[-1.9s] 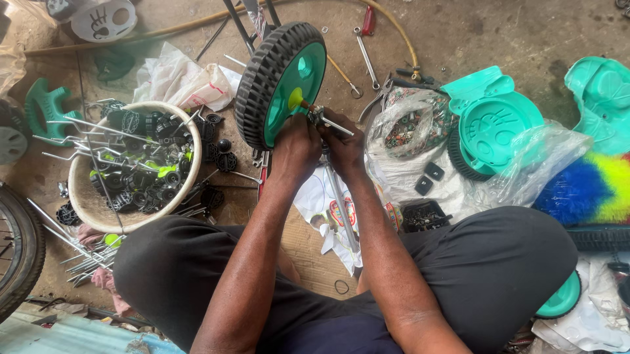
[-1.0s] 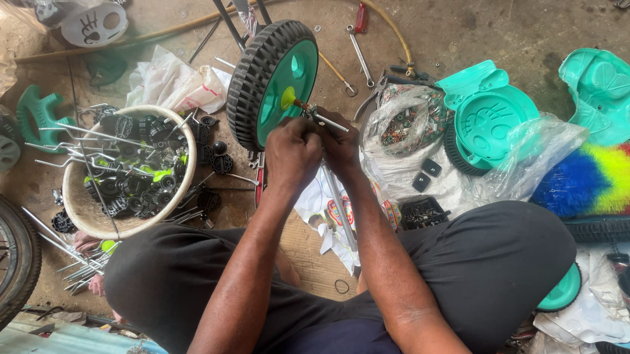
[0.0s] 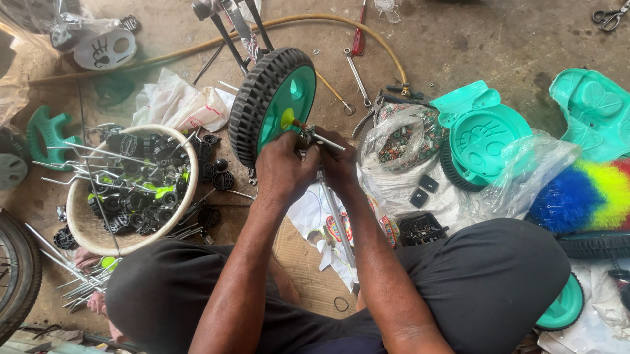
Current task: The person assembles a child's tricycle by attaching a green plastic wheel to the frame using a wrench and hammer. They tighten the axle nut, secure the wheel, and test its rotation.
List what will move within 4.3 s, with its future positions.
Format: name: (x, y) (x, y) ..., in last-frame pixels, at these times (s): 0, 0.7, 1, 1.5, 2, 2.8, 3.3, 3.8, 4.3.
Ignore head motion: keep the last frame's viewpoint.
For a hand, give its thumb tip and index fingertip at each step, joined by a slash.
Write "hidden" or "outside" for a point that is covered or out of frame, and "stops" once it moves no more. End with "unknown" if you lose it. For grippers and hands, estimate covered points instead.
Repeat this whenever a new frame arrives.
tricycle frame with green wheel: (274, 108) (273, 108) (274, 108) (256, 105) (217, 94) (248, 111) (254, 115) (290, 101) (284, 108)
crumpled white printed sticker sheet: (327, 224) (327, 224) (327, 224) (332, 217) (348, 213) (475, 164) (609, 238) (540, 230) (540, 230)
left hand: (310, 152)/(300, 153) (308, 149)/(303, 151) (305, 147)/(302, 151) (301, 130)/(298, 124) (259, 121)/(260, 122) (284, 152)/(279, 145) (291, 150)/(286, 142) (321, 147)/(314, 144) (319, 152)/(314, 148)
right hand: (316, 146)/(313, 131) (316, 146)/(315, 130) (359, 148)/(363, 137) (369, 192)/(368, 184) (379, 181)/(382, 170) (576, 150)/(574, 126) outside (371, 176)/(366, 167) (364, 181)/(366, 180)

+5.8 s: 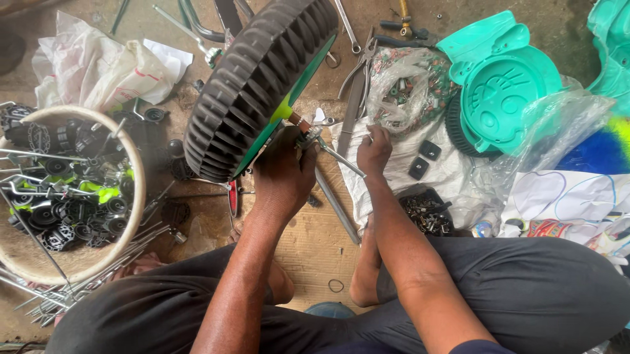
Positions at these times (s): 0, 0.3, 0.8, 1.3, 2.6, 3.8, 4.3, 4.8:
tricycle frame with green wheel: (261, 90) (257, 88) (262, 86) (247, 99) (380, 137) (321, 155) (238, 226) (244, 179)
left hand: (315, 145)/(306, 131) (314, 146)/(303, 135) (312, 146)/(305, 129) (303, 152)/(300, 151) (348, 266)/(351, 263) (300, 259)/(318, 229) (325, 230)/(338, 214) (284, 175)/(283, 161)
right hand: (367, 137)/(369, 128) (364, 139)/(364, 128) (359, 141)/(363, 135) (351, 138)/(356, 133) (442, 37)/(429, 38) (306, 118)/(307, 87) (163, 184)/(155, 166) outside/(11, 296)

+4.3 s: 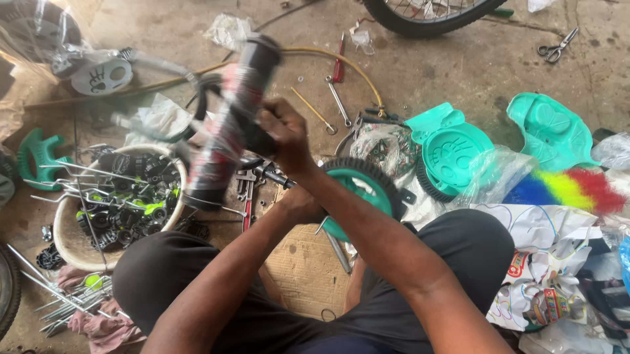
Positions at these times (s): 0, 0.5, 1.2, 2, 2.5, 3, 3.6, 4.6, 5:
tricycle frame with green wheel: (281, 169) (293, 134) (283, 139) (275, 119) (270, 127) (271, 123) (267, 126) (282, 133) (272, 135)
left hand: (329, 197)/(338, 186) (315, 131)/(315, 125) (306, 143)/(308, 137) (296, 120)/(308, 120) (286, 120)/(299, 119) (284, 118)/(291, 116) (269, 121)/(281, 115) (250, 105)/(254, 110) (212, 110)/(221, 108)
right hand: (264, 114)/(258, 110) (181, 146)/(184, 148) (351, 64)/(345, 66) (269, 0)/(271, 1) (311, 109)/(313, 103) (319, 119)/(318, 120) (290, 130)/(293, 127) (306, 130)/(308, 133) (310, 126)/(309, 133)

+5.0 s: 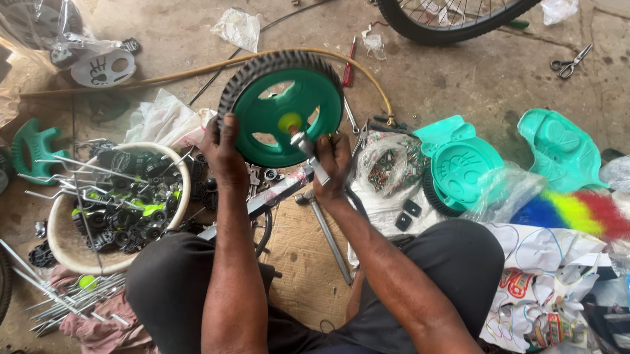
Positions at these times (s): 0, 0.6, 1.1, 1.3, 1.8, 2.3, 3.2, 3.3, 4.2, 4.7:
tricycle frame with green wheel: (287, 146) (302, 150) (297, 151) (304, 152) (334, 144) (331, 153) (319, 155) (317, 160) (344, 159) (342, 153)
left hand: (232, 118)/(238, 116) (283, 83)/(263, 107) (277, 90)/(244, 62) (235, 85)/(247, 79) (280, 114)/(294, 109) (284, 118)/(304, 113) (280, 112)/(302, 118) (283, 112)/(303, 124) (308, 110)/(320, 107) (315, 116)/(327, 103)
right hand: (326, 139)/(324, 146) (333, 111)/(333, 115) (343, 104)/(336, 104) (352, 102)/(342, 103) (372, 110)/(364, 112) (379, 114)/(369, 110) (356, 126)/(358, 116) (352, 131)/(354, 121) (373, 130)/(371, 122) (371, 128)/(370, 116)

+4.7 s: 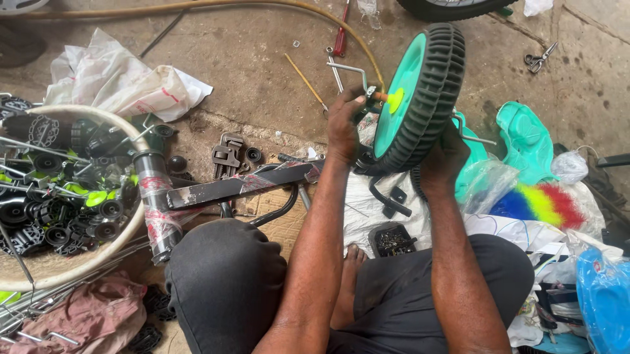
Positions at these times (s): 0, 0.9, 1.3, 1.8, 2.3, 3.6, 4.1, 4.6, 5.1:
tricycle frame with green wheel: (389, 148) (390, 143) (373, 139) (367, 139) (378, 142) (386, 139) (386, 140) (385, 138) (348, 141)
left hand: (360, 100)/(374, 86) (354, 118)/(342, 111) (402, 173)/(400, 157) (405, 151)/(395, 125) (335, 139)/(341, 135) (385, 77)/(377, 87) (384, 81)/(375, 91) (308, 98)/(305, 95) (392, 163)/(386, 143)
right hand: (429, 124)/(429, 110) (431, 129)/(429, 108) (420, 116)/(422, 97) (421, 103)/(410, 86) (423, 98)/(418, 91) (420, 102)/(424, 96) (412, 104)/(427, 98) (423, 100)/(426, 91) (399, 104)/(397, 85)

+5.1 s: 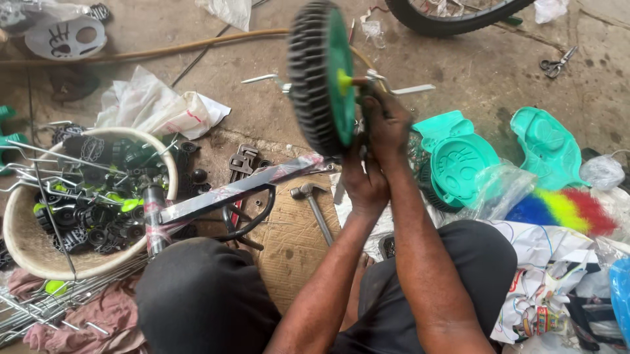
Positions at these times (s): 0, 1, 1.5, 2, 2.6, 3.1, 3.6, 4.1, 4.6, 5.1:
tricycle frame with green wheel: (325, 133) (311, 123) (293, 109) (286, 109) (296, 117) (309, 119) (325, 123) (323, 125) (329, 127) (329, 134)
left hand: (367, 153)/(361, 134) (366, 95)/(325, 71) (334, 63)/(332, 57) (318, 59)/(304, 43) (334, 74)/(334, 56) (344, 74)/(343, 54) (363, 87)/(373, 72) (368, 82)/(371, 75) (387, 91)/(387, 80) (397, 90)/(394, 85)
right hand: (366, 96)/(364, 80) (372, 99)/(364, 94) (406, 140)/(409, 123) (353, 72)/(350, 58) (327, 58)/(341, 52) (346, 45)/(351, 43) (358, 61)/(359, 51) (371, 53)/(381, 55) (401, 43)/(405, 60) (392, 59)/(396, 65)

